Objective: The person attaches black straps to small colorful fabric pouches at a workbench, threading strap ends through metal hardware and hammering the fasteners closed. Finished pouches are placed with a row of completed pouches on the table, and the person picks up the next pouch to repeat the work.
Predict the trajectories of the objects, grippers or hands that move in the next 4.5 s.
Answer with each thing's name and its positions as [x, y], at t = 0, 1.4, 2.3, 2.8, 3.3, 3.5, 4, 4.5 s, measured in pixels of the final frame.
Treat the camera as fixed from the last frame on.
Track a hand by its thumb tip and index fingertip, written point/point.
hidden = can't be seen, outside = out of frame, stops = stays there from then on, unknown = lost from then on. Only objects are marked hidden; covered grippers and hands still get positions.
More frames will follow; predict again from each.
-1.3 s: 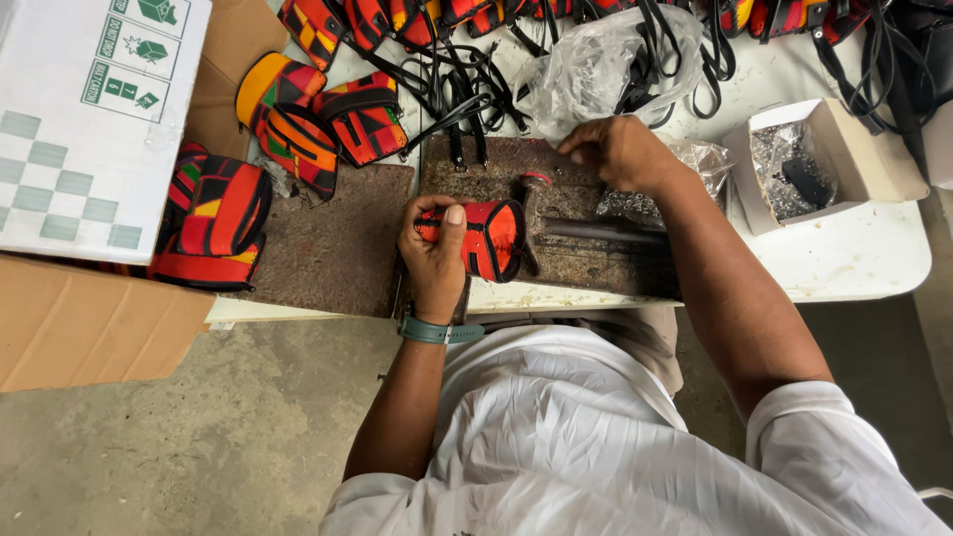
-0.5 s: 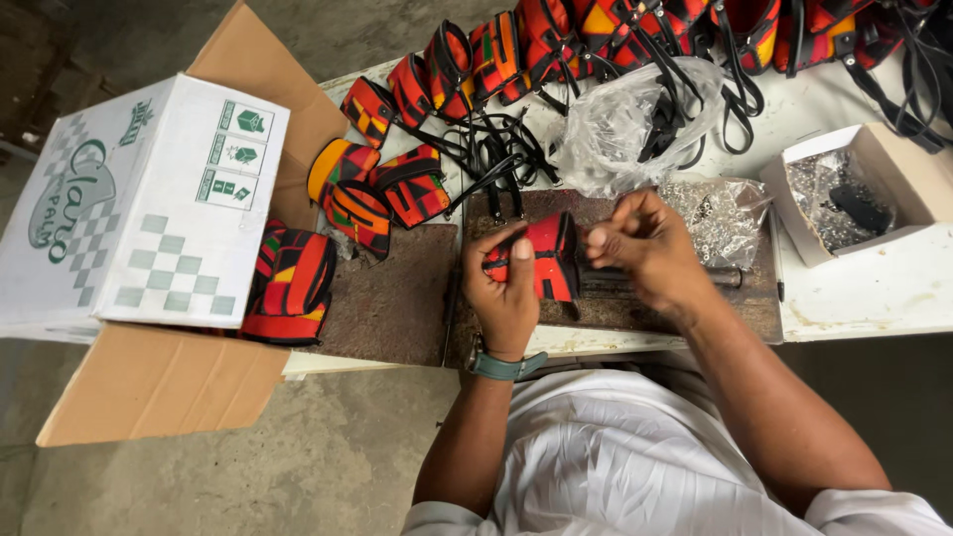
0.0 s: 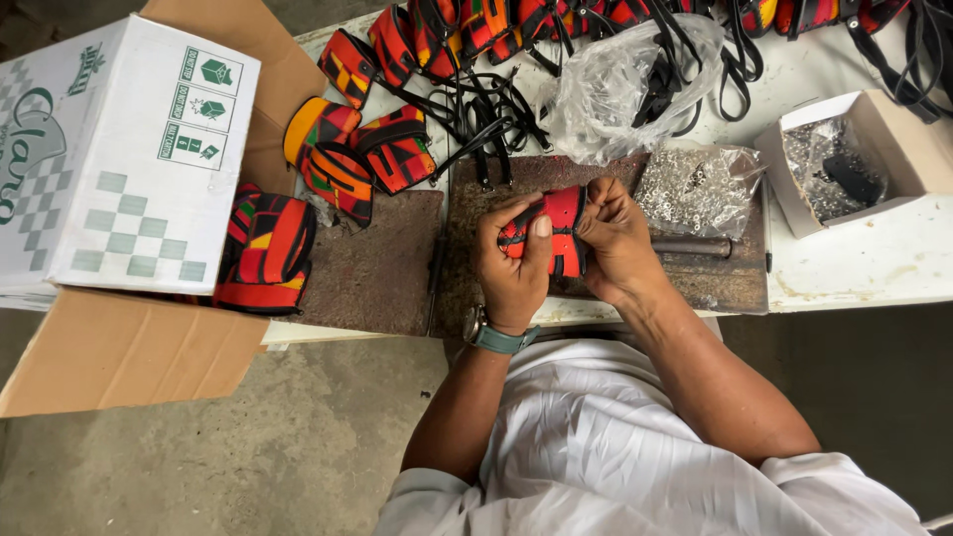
red patterned fabric pouch: [554, 232] [497, 229] [476, 254] stops
black wrist strap with metal ring: hidden hidden hidden [500, 168] [560, 239] [565, 254] [588, 275] [587, 281]
small black leather tab: hidden hidden [642, 121] [683, 68] [653, 159] [657, 165] [623, 185] [665, 192]
left hand: [542, 220]/[524, 203] [500, 262]/[506, 253] [461, 154]/[462, 144] [486, 159]/[490, 155] [564, 194]/[568, 195] [573, 206]/[573, 194] [586, 218]/[584, 215] [580, 226]/[576, 217]
right hand: [575, 212]/[592, 197] [589, 233]/[576, 210] [633, 136]/[627, 109] [684, 61]/[693, 65] [659, 139]/[662, 120] [662, 151]/[666, 146] [619, 201]/[636, 173] [662, 210]/[672, 185]

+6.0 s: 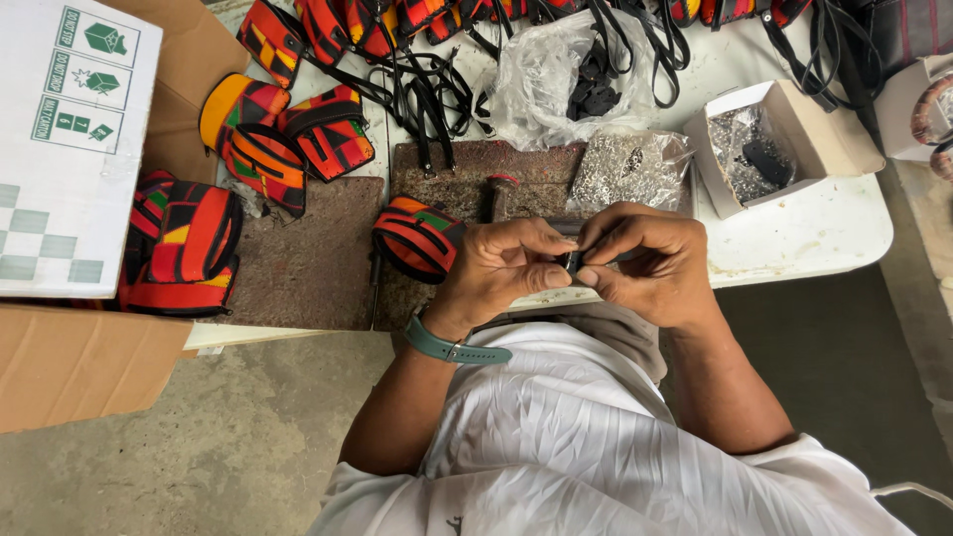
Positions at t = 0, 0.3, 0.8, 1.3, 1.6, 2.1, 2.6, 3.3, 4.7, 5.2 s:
red patterned fabric pouch: [417, 238] [417, 238] [417, 238] [417, 238] [417, 238] [417, 238] [417, 238] [417, 238] [417, 238] [437, 224]
black wrist strap with metal ring: [563, 261] [565, 287] [556, 270] [548, 263] [552, 264] [534, 258] [544, 258] [544, 249] [470, 322] [589, 305]
small black leather tab: [576, 262] [576, 287] [567, 271] [560, 261] [568, 263] [576, 249] [580, 258] [564, 245] [498, 246] [548, 219]
left hand: [561, 281]/[566, 255] [564, 308]/[566, 277] [557, 288]/[550, 259] [555, 280]/[547, 255] [554, 283]/[552, 254] [564, 264]/[557, 237] [557, 277]/[553, 241] [554, 261]/[553, 228] [493, 278]/[469, 238] [441, 236]/[444, 240]
right hand: [583, 278]/[597, 266] [581, 292]/[599, 283] [577, 285]/[589, 275] [569, 275]/[581, 265] [578, 275]/[595, 264] [573, 261]/[585, 245] [578, 277]/[587, 256] [584, 268]/[595, 238] [504, 245]/[505, 237] [558, 221]/[548, 221]

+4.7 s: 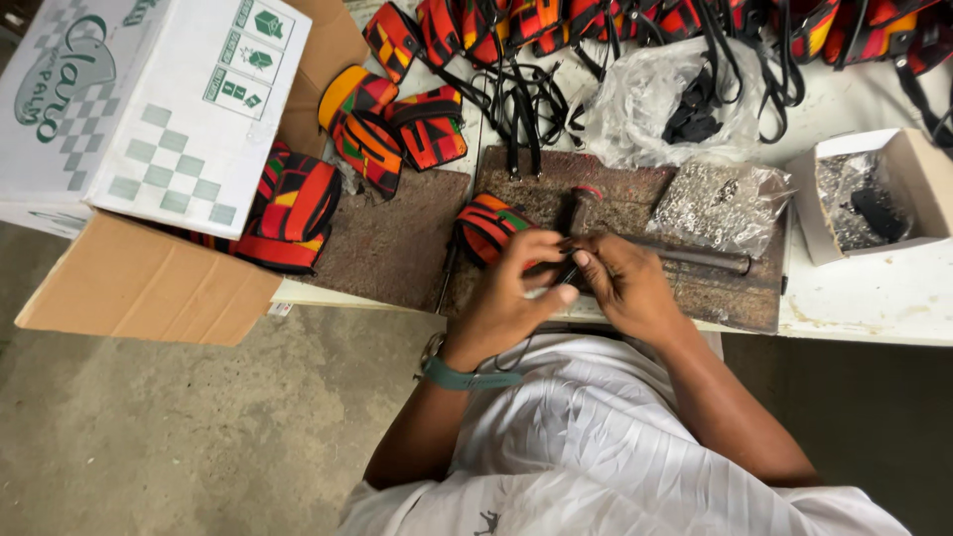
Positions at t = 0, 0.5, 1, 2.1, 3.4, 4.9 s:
red patterned fabric pouch: [490, 229] [525, 223] [566, 230] [588, 212] [625, 190] [603, 240]
black wrist strap with metal ring: [533, 325] [656, 330] [632, 350] [577, 334] [708, 344] hidden
small black leather tab: [573, 256] [628, 238] [578, 254] [571, 239] [660, 253] [574, 206]
left hand: [563, 286]/[547, 244] [519, 239]/[519, 243] [563, 250]/[574, 248] [571, 227]/[585, 211] [655, 250]/[635, 257] [577, 233]/[583, 214]
right hand: [579, 256]/[581, 249] [638, 241]/[627, 240] [593, 257]/[622, 250] [864, 192]/[879, 209] [662, 252]/[678, 245] [619, 242]/[627, 184]

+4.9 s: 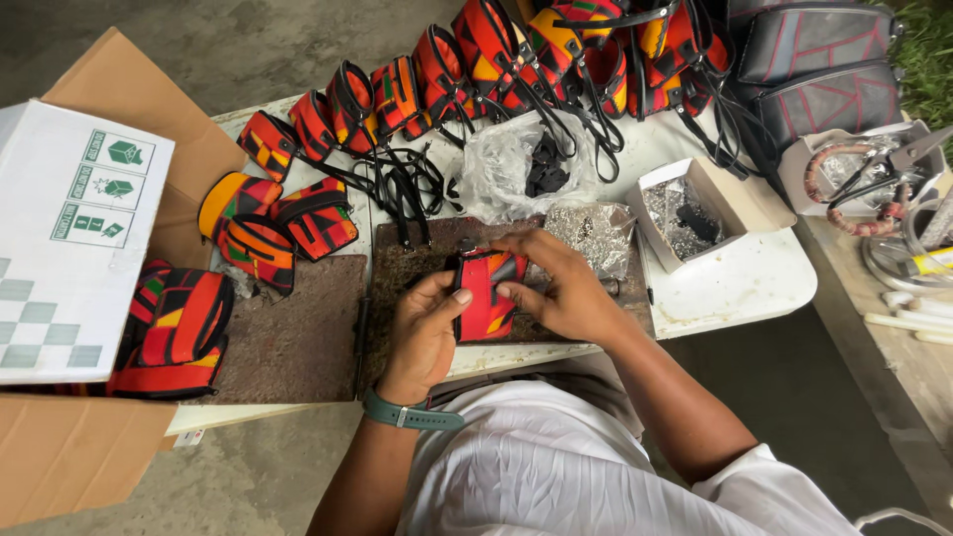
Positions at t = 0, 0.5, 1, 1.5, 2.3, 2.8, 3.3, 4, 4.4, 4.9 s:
red patterned fabric pouch: [485, 295] [492, 321] [488, 323] [491, 326] [471, 306] [477, 307] [499, 281] [480, 278] [476, 275] [464, 282]
black wrist strap with metal ring: hidden [484, 246] [482, 244] [486, 249] [447, 229] [445, 255] [460, 234] [438, 234] [432, 240] [426, 248]
small black leather tab: [457, 268] [478, 288] [477, 288] [478, 293] [442, 298] [457, 302] [473, 268] [465, 274] [470, 279] [479, 291]
left hand: [467, 291]/[470, 273] [482, 300]/[483, 298] [468, 305]/[478, 301] [475, 312]/[478, 308] [446, 313]/[441, 311] [460, 316]/[452, 319] [476, 285]/[475, 286] [468, 293]/[465, 285] [474, 299]/[474, 294] [479, 316]/[472, 307]
right hand: [503, 292]/[495, 242] [495, 302]/[489, 287] [496, 314]/[490, 297] [497, 313]/[490, 302] [664, 211]/[663, 205] [679, 218]/[684, 221] [637, 227]/[643, 225] [500, 293]/[503, 288] [485, 297]/[510, 276] [489, 307]/[503, 267]

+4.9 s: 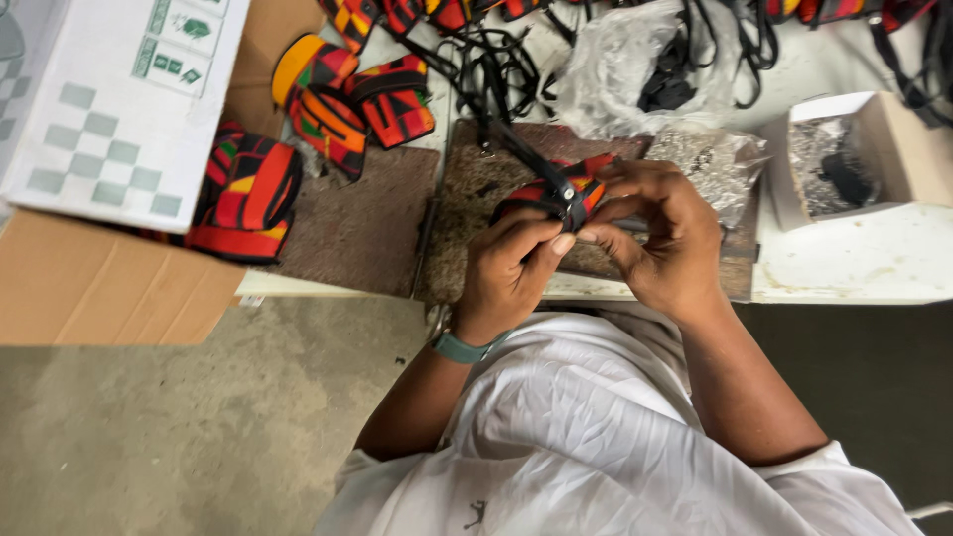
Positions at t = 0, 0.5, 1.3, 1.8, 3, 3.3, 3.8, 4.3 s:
red patterned fabric pouch: [557, 197] [553, 232] [531, 311] [541, 313] [485, 335] [479, 344] [466, 331] [474, 335]
black wrist strap with metal ring: [521, 149] [538, 167] [564, 202] [605, 284] [547, 305] [546, 307] [571, 313] [557, 302]
small black leather tab: [572, 210] [580, 244] [544, 244] [572, 276] [505, 302] [495, 307] stops
metal rivet setter rod: [426, 226] [426, 226] [426, 226] [426, 226] hidden hidden [419, 241] [462, 292]
left hand: [566, 238]/[558, 226] [568, 269]/[563, 258] [507, 252]/[523, 249] [392, 204]/[384, 202] [480, 88]/[457, 64] [467, 104]/[456, 94] [423, 245]/[419, 225] [472, 301]/[469, 290]
right hand: [580, 230]/[608, 186] [583, 264]/[590, 220] [587, 343]/[575, 289] [584, 343]/[593, 318] [514, 365]/[515, 344] [510, 370]/[511, 347] [519, 348]/[507, 335] [506, 346]/[493, 325]

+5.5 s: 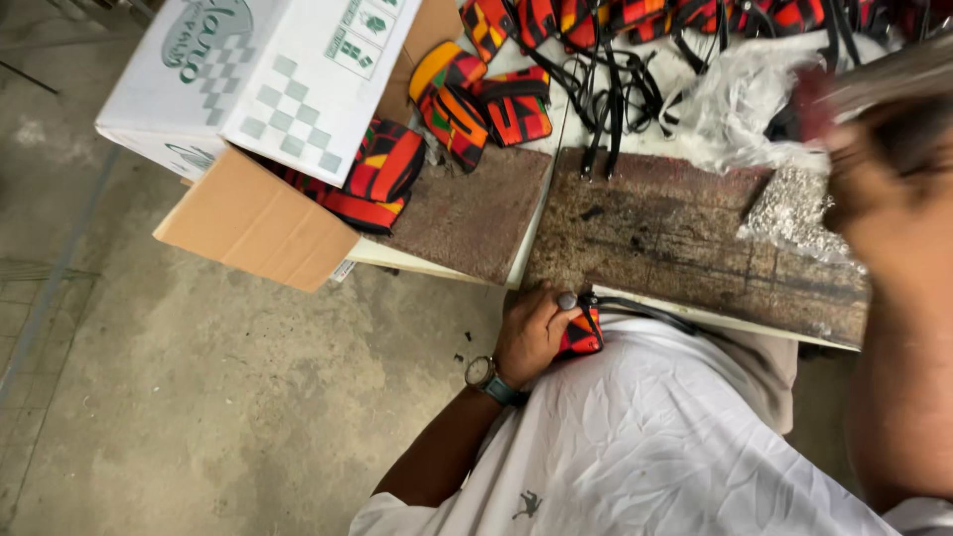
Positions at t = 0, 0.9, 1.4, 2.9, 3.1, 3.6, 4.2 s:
red patterned fabric pouch: [578, 331] [574, 326] [571, 329] [551, 319] [557, 320] [570, 320] [569, 317]
black wrist strap with metal ring: [643, 311] [646, 306] [595, 272] [483, 254] [509, 239] [490, 263] [490, 262]
metal hammer with red-rimmed head: [890, 92] [712, 219] [730, 247] [730, 247] [730, 247] [730, 247] [702, 228]
metal rivet setter rod: [567, 302] [561, 284] [568, 308] [536, 293] [543, 280] [561, 292] [556, 293]
left hand: [574, 308]/[567, 295] [573, 292]/[568, 289] [586, 329]/[580, 312] [537, 299]/[539, 292] [560, 286]/[560, 282] [569, 302]/[568, 291] [563, 305]/[558, 301]
right hand: [818, 151]/[848, 146] [721, 246]/[725, 207] [610, 271]/[604, 248] [570, 352]/[555, 330] [567, 355]/[558, 329] [563, 352]/[560, 329] [710, 243]/[729, 231]

